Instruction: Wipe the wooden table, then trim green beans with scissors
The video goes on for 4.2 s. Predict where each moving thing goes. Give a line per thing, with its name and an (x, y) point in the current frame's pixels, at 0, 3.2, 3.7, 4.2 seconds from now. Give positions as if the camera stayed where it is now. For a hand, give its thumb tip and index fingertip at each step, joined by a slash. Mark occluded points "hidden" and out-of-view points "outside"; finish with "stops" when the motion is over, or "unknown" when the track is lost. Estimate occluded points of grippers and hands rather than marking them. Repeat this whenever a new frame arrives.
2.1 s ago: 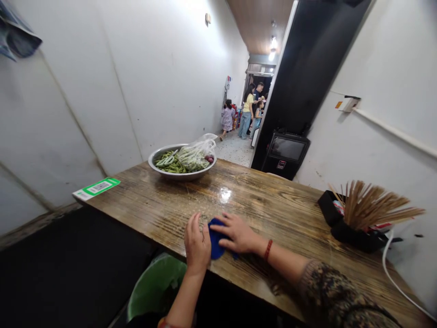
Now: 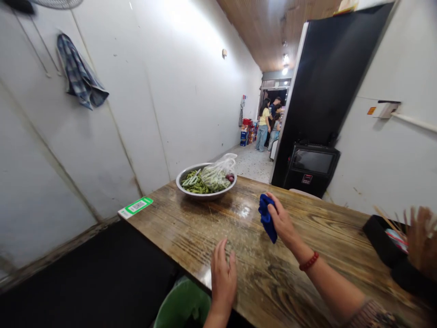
blue cloth: (268, 217) hidden (314, 232) (304, 258)
metal bowl of green beans: (206, 181) (265, 200) (262, 199) (261, 202)
left hand: (232, 255)/(228, 242) (233, 231)/(230, 239) (248, 245)/(247, 258) (242, 246)/(240, 253)

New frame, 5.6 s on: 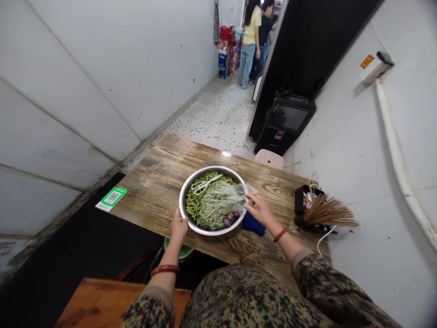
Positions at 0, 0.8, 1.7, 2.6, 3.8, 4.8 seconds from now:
blue cloth: (253, 223) (260, 207) (266, 207) stops
clear plastic bag of beans: (223, 202) (222, 199) (219, 199) (211, 205) (217, 208) (220, 202)
pale green-handled scissors: (204, 185) (204, 185) (204, 185) (204, 185) (196, 176) (233, 214)
left hand: (187, 216)/(182, 207) (224, 231)/(231, 218) (229, 225)/(231, 215) (190, 217)/(195, 210) (205, 220)/(201, 204) (206, 218)/(202, 203)
right hand: (244, 205)/(243, 197) (262, 208)/(260, 200) (237, 186)/(232, 183) (219, 190)/(214, 187) (194, 188)/(192, 180) (237, 216)/(237, 213)

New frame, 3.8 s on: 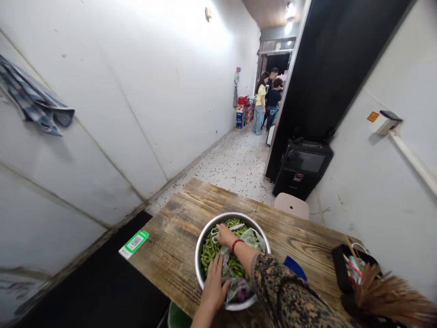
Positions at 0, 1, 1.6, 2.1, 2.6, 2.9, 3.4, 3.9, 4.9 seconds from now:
clear plastic bag of beans: (239, 266) (243, 259) (245, 254) stops
pale green-handled scissors: (225, 231) (258, 279) (268, 312) (274, 299) (272, 307) (274, 314) (269, 316) (266, 304) (263, 305)
green bean pod: hidden hidden hidden (238, 264) (238, 273) (242, 276) (245, 283) (245, 273) (250, 270)
left hand: (225, 282)/(222, 258) (227, 279)/(223, 257) (237, 269)/(240, 264) (242, 264)/(242, 267) (245, 270)/(242, 270) (248, 274)/(243, 273) (252, 278)/(247, 282) (253, 267)/(246, 274) (252, 269)/(246, 266)
right hand: (216, 237)/(214, 227) (265, 284)/(264, 280) outside/(266, 323) (275, 308)/(268, 296) (271, 323)/(263, 304) outside/(263, 309) outside/(258, 314) (264, 313)/(262, 317) (264, 325)/(260, 294)

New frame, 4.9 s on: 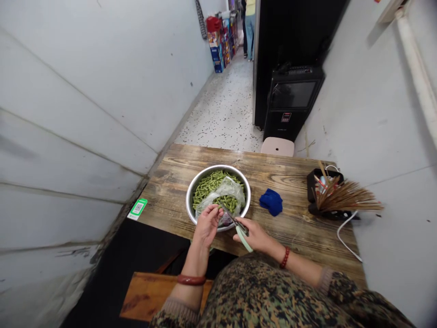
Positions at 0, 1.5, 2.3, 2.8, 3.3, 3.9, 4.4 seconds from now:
pale green-handled scissors: (237, 227) (238, 228) (244, 221) (245, 221) (243, 220) (242, 223) (238, 223)
left hand: (220, 208)/(217, 206) (223, 214)/(220, 217) (220, 205)/(220, 206) (223, 208)/(222, 210) (220, 205)/(221, 202) stops
right hand: (234, 238)/(233, 221) (235, 237)/(233, 226) (238, 224)/(239, 220) (239, 225)/(239, 218) (236, 224)/(236, 217) (235, 226)/(234, 217) (234, 232)/(233, 217)

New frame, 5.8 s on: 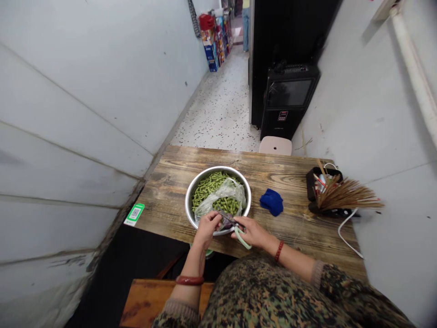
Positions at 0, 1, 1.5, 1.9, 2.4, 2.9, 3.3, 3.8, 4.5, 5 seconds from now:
pale green-handled scissors: (236, 230) (239, 229) (236, 230) (236, 232) (245, 224) (245, 228) (245, 229) (247, 229) (239, 232) (237, 231)
green bean pod: (219, 216) (219, 215) (222, 218) (222, 218) (209, 215) hidden hidden hidden hidden hidden
green bean pod: hidden hidden hidden hidden hidden hidden (223, 201) (217, 212) (221, 216) (222, 217)
left hand: (223, 215)/(224, 217) (220, 211)/(218, 210) (224, 214)/(221, 214) (225, 215)/(221, 215) (208, 206)/(207, 212) (227, 202)/(225, 199) (227, 206)/(225, 205) (220, 209)/(220, 211) (226, 215)/(224, 216) (227, 215)/(224, 217)
right hand: (233, 236)/(231, 221) (236, 236)/(235, 221) (232, 236)/(231, 223) (233, 235)/(232, 228) (239, 227)/(238, 223) (239, 231)/(239, 225) (240, 233)/(238, 226) (242, 231)/(239, 222) (233, 241)/(231, 225) (229, 239)/(230, 224)

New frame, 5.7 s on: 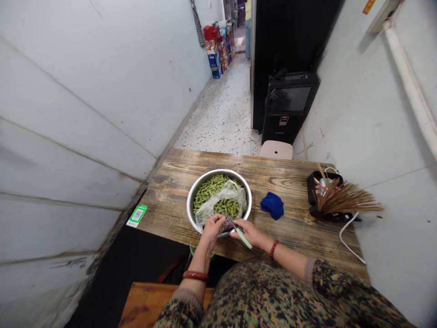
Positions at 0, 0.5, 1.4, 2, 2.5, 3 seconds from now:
right hand: (231, 236)/(230, 228) (236, 233)/(235, 224) (233, 246)/(230, 224) (232, 244)/(234, 233) (234, 242)/(233, 233) (234, 241)/(234, 238)

